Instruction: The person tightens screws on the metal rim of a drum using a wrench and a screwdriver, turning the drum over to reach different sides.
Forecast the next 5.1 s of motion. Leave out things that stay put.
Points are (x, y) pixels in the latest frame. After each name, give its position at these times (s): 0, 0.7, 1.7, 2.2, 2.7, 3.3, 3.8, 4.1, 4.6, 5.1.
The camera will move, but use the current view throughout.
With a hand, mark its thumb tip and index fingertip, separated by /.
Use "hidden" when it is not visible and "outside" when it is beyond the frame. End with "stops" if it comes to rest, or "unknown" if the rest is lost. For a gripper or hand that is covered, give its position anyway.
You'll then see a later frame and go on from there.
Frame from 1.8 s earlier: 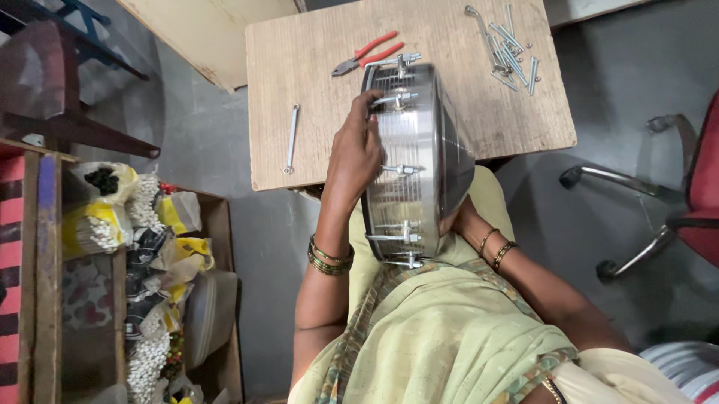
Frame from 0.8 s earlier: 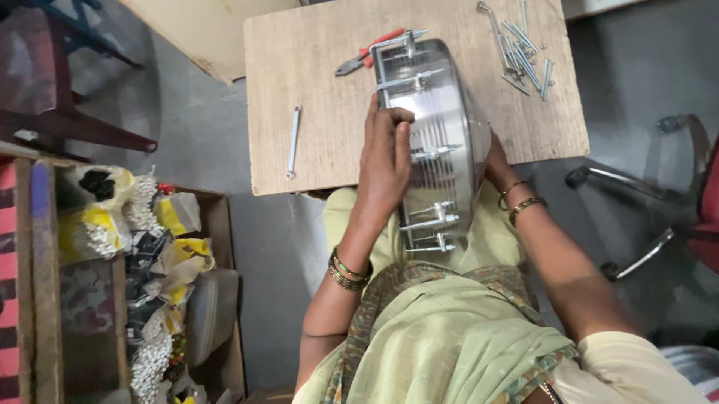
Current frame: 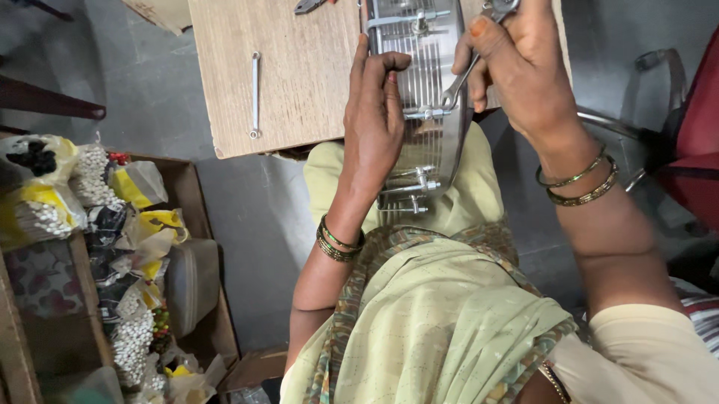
steel drum with bolted rim: (416, 95) (419, 103) (408, 106) (411, 91) (420, 93) (418, 88) (420, 88) (414, 96) (425, 95) (430, 98)
open-ended steel wrench: (476, 54) (447, 74) (423, 59) (468, 68) (441, 59) (488, 50) (500, 90) (508, 119) (449, 4) (440, 14)
left hand: (390, 72)/(400, 61) (389, 70)/(400, 56) (379, 74)/(387, 54) (370, 58)/(380, 40) (385, 54)/(397, 42) (379, 55)/(390, 41) (383, 55)/(395, 41) (374, 85)/(370, 20) (388, 93)/(381, 30) (392, 99)/(386, 32)
right hand: (479, 21)/outside (442, 25)/(446, 34) (401, 14)/outside (467, 42)/(469, 14) (433, 0)/(435, 23) (506, 20)/(490, 60) (438, 116)/(438, 105) (495, 127)/(490, 95) outside outside/(446, 0)

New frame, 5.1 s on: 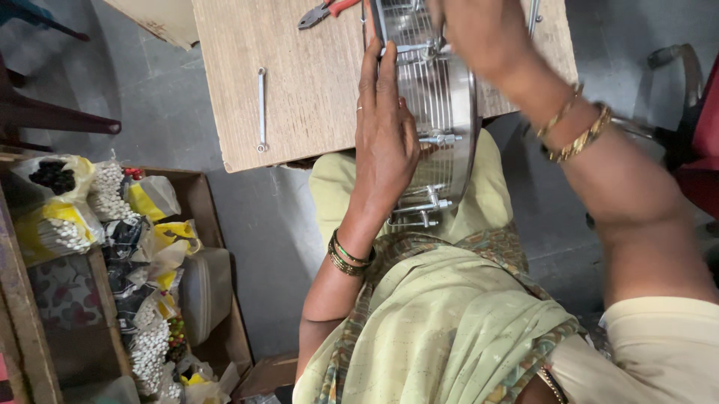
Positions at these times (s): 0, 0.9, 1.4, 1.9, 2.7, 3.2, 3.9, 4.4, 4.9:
open-ended steel wrench: (439, 25) (440, 25) (509, 46) (442, 12) (481, 7) (449, 25) (453, 11) (448, 12) (502, 45)
right hand: outside/(444, 10) (449, 0)/(447, 32) (496, 44)/(480, 45) outside outside/(487, 12) (452, 15)/(451, 30) outside/(447, 5) outside (485, 52)/(463, 53)

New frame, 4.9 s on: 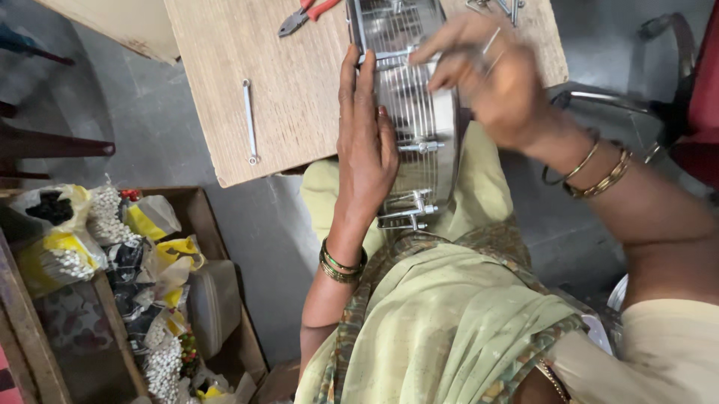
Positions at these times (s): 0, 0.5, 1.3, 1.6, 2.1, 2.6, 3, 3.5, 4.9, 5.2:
steel drum with bolted rim: (411, 110) (414, 114) (409, 114) (407, 114) (411, 119) (404, 123) (381, 132) (376, 133) (391, 112) (393, 110)
open-ended steel wrench: (472, 54) (424, 29) (420, 40) (491, 79) (478, 115) (483, 120) hidden hidden (420, 37) (407, 43)
left hand: (373, 117)/(367, 61) (376, 118)/(369, 63) (370, 122)/(365, 60) (371, 117)/(363, 60) (371, 51)/(335, 8) (368, 37)/outside (320, 83)/(292, 37) (297, 99)/(274, 63) (351, 132)/(337, 79) (360, 128)/(349, 73)
right hand: (456, 62)/(435, 64) outside/(412, 9) (424, 18)/(425, 25) (486, 82)/(479, 75) (477, 116)/(468, 102) (485, 105)/(473, 97) (430, 139)/(411, 132) (428, 124)/(405, 122) outside/(420, 12) outside/(404, 18)

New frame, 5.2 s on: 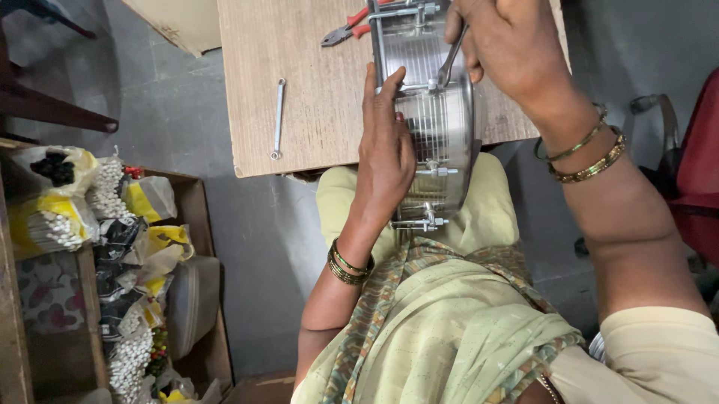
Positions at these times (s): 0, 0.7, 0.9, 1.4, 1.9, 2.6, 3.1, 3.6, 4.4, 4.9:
steel drum with bolted rim: (429, 110) (427, 99) (421, 105) (430, 107) (422, 106) (433, 113) (429, 117) (437, 116) (429, 95) (436, 90)
open-ended steel wrench: (455, 49) (431, 98) (496, 57) (451, 42) (432, 100) (450, 58) (480, 10) (499, 38) (532, 90) (464, 124)
left hand: (393, 123)/(397, 67) (385, 102)/(385, 52) (383, 100)/(381, 53) (387, 118)/(391, 60) (383, 111)/(385, 58) (391, 120)/(397, 66) (393, 135)/(397, 85) (401, 144)/(405, 95) (393, 87)/(390, 35) (399, 53)/(389, 14)
right hand: outside/(457, 26) (440, 126)/(434, 122) (495, 63)/(502, 39) outside/(453, 13) (437, 134)/(430, 128) (461, 18)/(460, 21) outside/(495, 11) unknown

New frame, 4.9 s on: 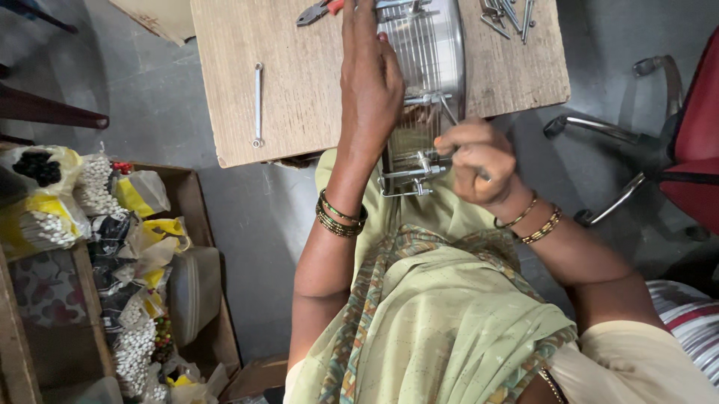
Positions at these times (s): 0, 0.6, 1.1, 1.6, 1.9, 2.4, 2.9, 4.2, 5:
steel drum with bolted rim: (421, 79) (420, 89) (421, 93) (422, 98) (426, 94) (424, 94) stops
open-ended steel wrench: (452, 117) (477, 81) (486, 133) (454, 95) (504, 112) (445, 82) (453, 116) (454, 117) (444, 116)
left hand: (380, 39)/outside (384, 56)/(374, 8) (381, 66)/(371, 16) (384, 75)/(376, 25) (389, 69)/(377, 19) (389, 60)/(379, 17) (389, 57)/(376, 14) (385, 53)/(370, 12) (381, 53)/(366, 15)
right hand: (458, 146)/(467, 148) (474, 61)/(486, 30) (492, 135)/(516, 127) (463, 65)/(470, 34) (499, 102)/(514, 85) (446, 42)/(444, 30) (462, 116)/(466, 109) (469, 125)/(479, 118) (465, 116)/(477, 105)

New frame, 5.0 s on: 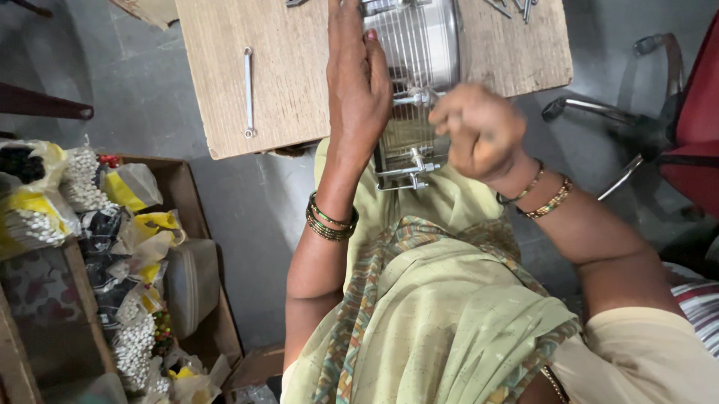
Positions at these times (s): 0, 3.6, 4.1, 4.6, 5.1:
steel drum with bolted rim: (413, 76) hidden (417, 80) (420, 80) (408, 90)
open-ended steel wrench: (436, 103) (473, 113) (441, 64) (484, 85) (431, 98)
right hand: (458, 103)/(470, 91) (481, 107)/(493, 94) (442, 16)/outside (475, 80)/(494, 40) (425, 93)/(418, 54)

